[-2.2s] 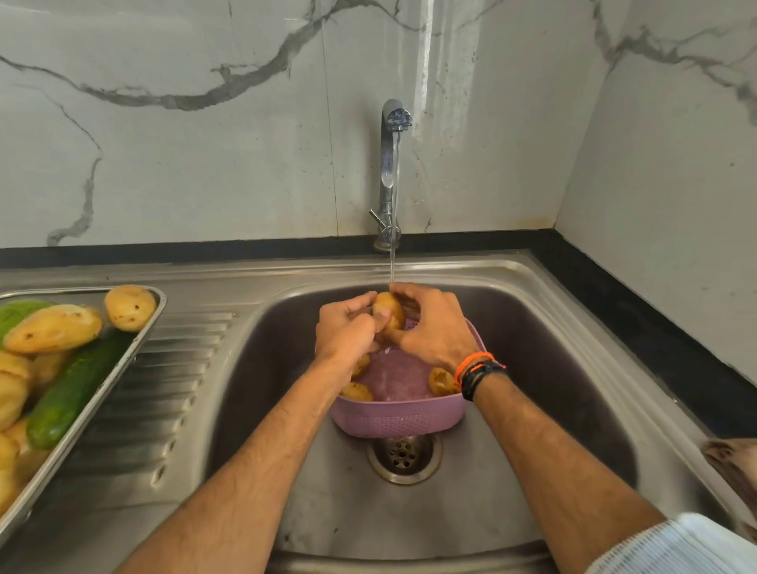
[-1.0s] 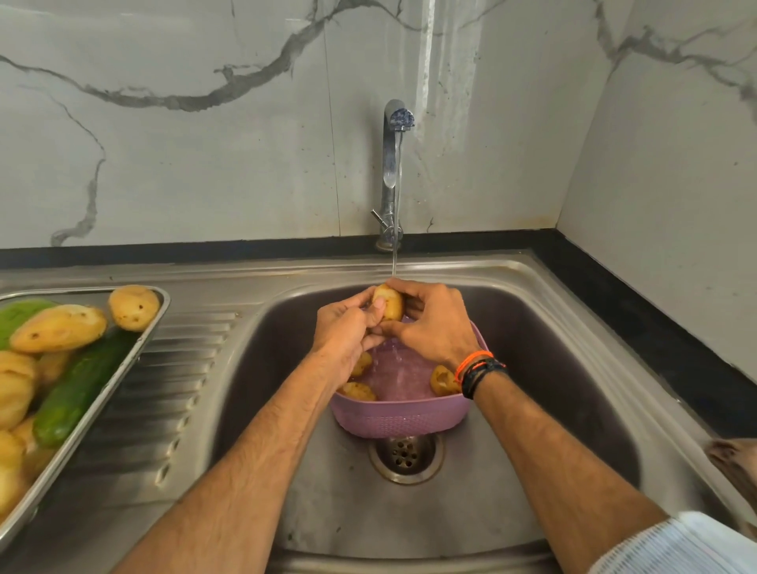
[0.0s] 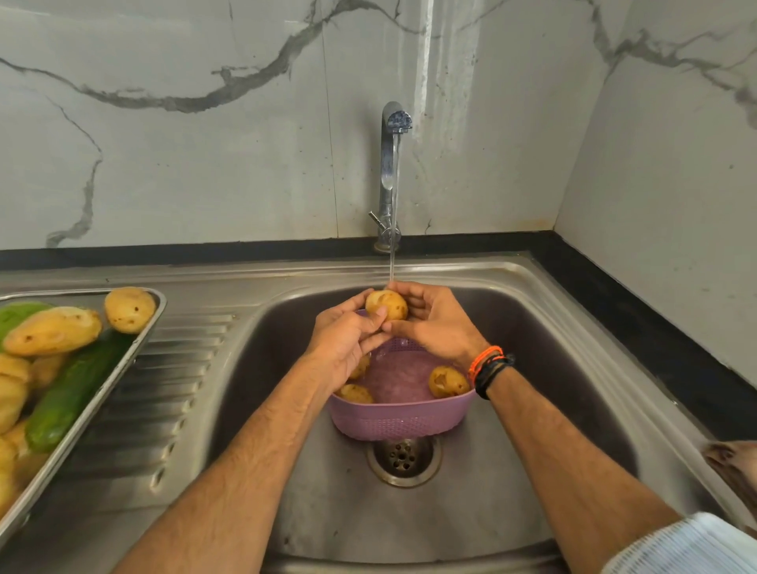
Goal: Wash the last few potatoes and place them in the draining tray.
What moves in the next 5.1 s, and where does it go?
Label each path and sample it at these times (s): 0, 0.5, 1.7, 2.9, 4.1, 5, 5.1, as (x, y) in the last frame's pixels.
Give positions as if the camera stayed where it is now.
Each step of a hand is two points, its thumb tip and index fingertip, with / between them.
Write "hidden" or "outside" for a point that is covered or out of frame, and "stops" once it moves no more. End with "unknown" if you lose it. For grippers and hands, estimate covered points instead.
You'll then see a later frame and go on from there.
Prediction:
small yellow potato: (386, 305) (376, 301) (390, 303) (338, 360) (231, 362) outside outside
left hand: (386, 316)/(379, 293) (383, 310)/(369, 290) (369, 304)/(377, 303) (353, 385)/(357, 342) (269, 391)/(262, 326) outside outside
right hand: (385, 331)/(389, 289) (380, 321)/(388, 286) (399, 315)/(396, 297) (363, 394)/(363, 380) (315, 397)/(310, 370) outside outside

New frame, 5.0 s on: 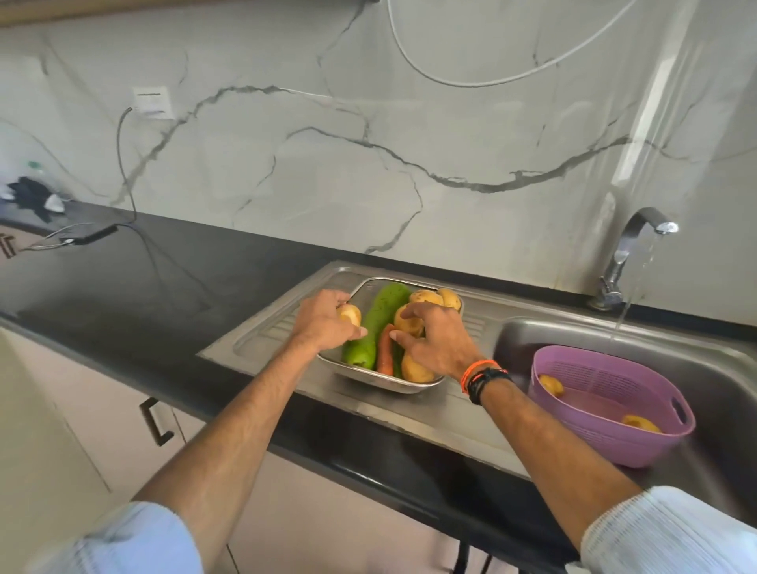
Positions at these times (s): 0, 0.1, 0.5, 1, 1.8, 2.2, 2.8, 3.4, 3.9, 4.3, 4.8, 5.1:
yellow potato with dark spots: (640, 424) (640, 424) (640, 424) hidden hidden (628, 425) (607, 357) (609, 349) (606, 342) (611, 343) stops
left hand: (370, 335)/(348, 299) (368, 346)/(348, 305) (367, 346)/(340, 301) (516, 350)/(496, 313) (572, 391)/(568, 370) (578, 398)/(570, 375) (594, 356)/(603, 360) (596, 340)/(604, 338) (599, 345)/(607, 337) stops
right hand: (393, 330)/(402, 314) (391, 329)/(403, 316) (402, 332)/(412, 309) (541, 357)/(544, 333) (609, 405)/(607, 391) (629, 417)/(624, 409) (595, 365)/(605, 348) (608, 368)/(607, 341) (603, 356)/(604, 333) (604, 353)/(609, 330) (603, 352)/(614, 328) (609, 357)/(614, 332)

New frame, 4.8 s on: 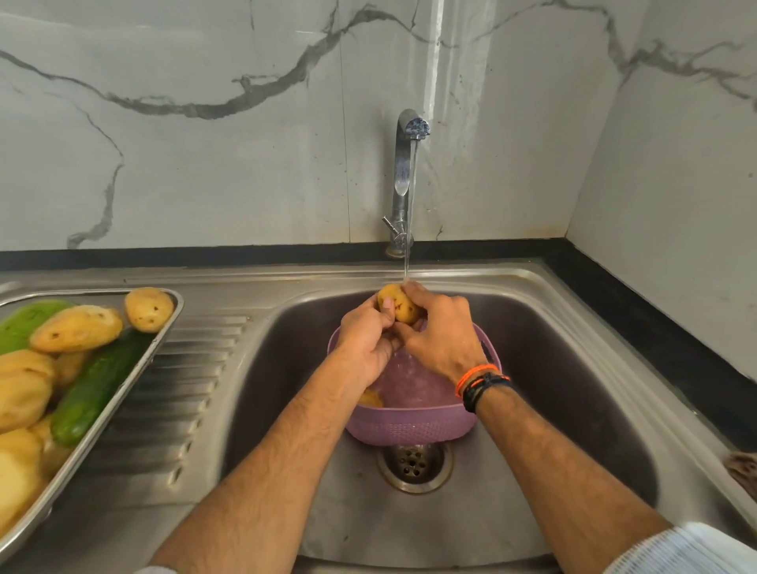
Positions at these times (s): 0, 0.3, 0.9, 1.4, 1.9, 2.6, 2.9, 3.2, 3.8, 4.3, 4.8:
left hand: (393, 312)/(401, 297) (397, 311)/(402, 291) (399, 313)/(395, 287) (407, 314)/(401, 286) (405, 304)/(415, 291) (407, 305)/(416, 298) (402, 307)/(411, 294) (401, 304)/(407, 293) (395, 298)/(401, 297) (397, 295)/(404, 294) (400, 298)/(406, 302)

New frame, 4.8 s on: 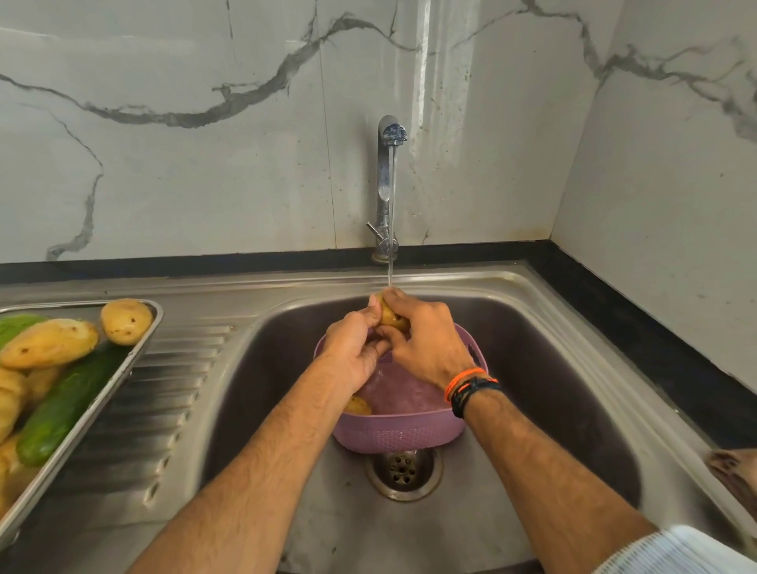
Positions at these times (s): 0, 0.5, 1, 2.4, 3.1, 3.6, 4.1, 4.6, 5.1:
left hand: (385, 303)/(391, 307) (379, 302)/(382, 310) (379, 296)/(389, 296) (377, 303)/(377, 295) (369, 300)/(378, 305) (374, 299)/(379, 299) (379, 305)/(379, 296) (384, 311)/(384, 293) (373, 307)/(376, 302)

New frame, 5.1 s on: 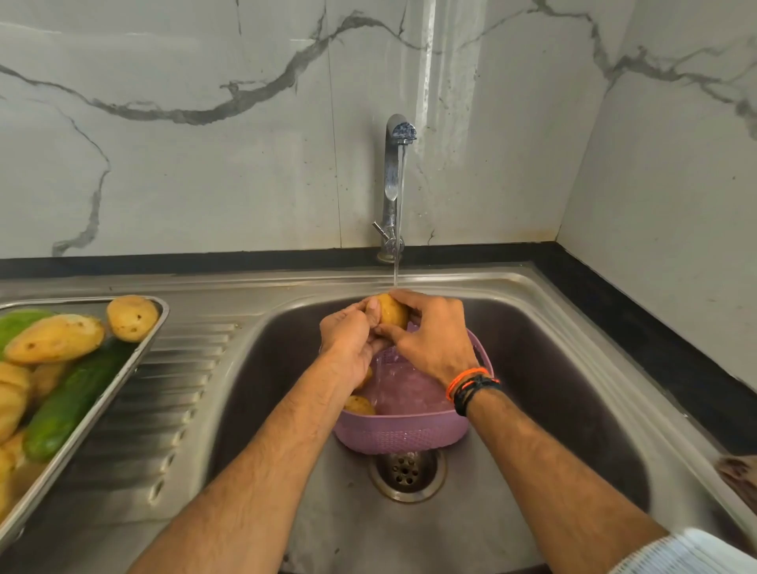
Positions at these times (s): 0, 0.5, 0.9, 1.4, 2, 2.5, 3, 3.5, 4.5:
left hand: (379, 306)/(382, 302) (384, 298)/(386, 300) (382, 301)/(383, 301) (383, 303)/(381, 303) (383, 305)/(379, 290) (390, 317)/(388, 293) (395, 316)/(393, 292) (388, 309)/(394, 304) (385, 308)/(379, 301)

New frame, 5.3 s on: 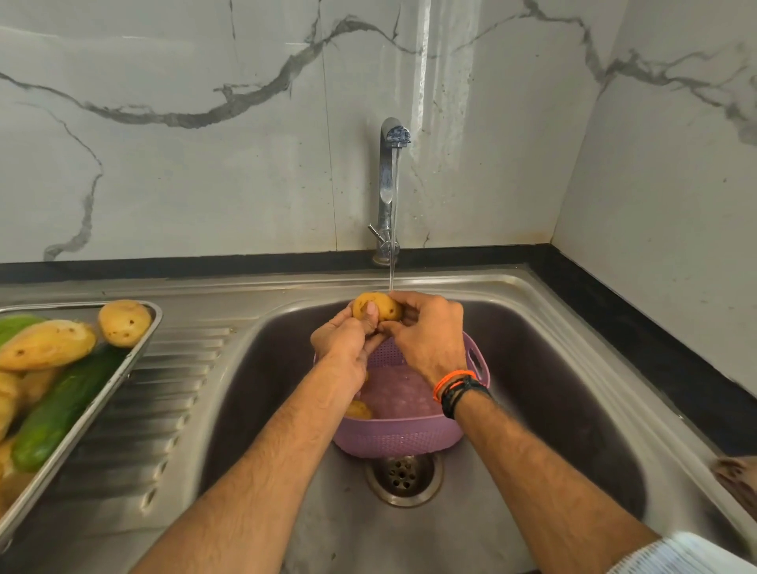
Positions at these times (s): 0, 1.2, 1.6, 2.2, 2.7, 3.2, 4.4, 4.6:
yellow potato with dark spots: (377, 308) (388, 321) (387, 320) (390, 325) (382, 312) (376, 308) (383, 317) (384, 310)
left hand: (378, 311)/(371, 303) (377, 308)/(382, 301) (384, 303)/(380, 288) (388, 309)/(388, 300) (377, 311)/(376, 302) (374, 307)/(374, 306) (375, 305)/(379, 309) (370, 307)/(378, 299)
right hand: (382, 325)/(389, 292) (371, 340)/(388, 291) (378, 325)/(378, 307) (380, 334)/(379, 297) (378, 330)/(390, 293) (378, 324)/(385, 291) (378, 322)/(393, 304) (383, 313)/(397, 303)

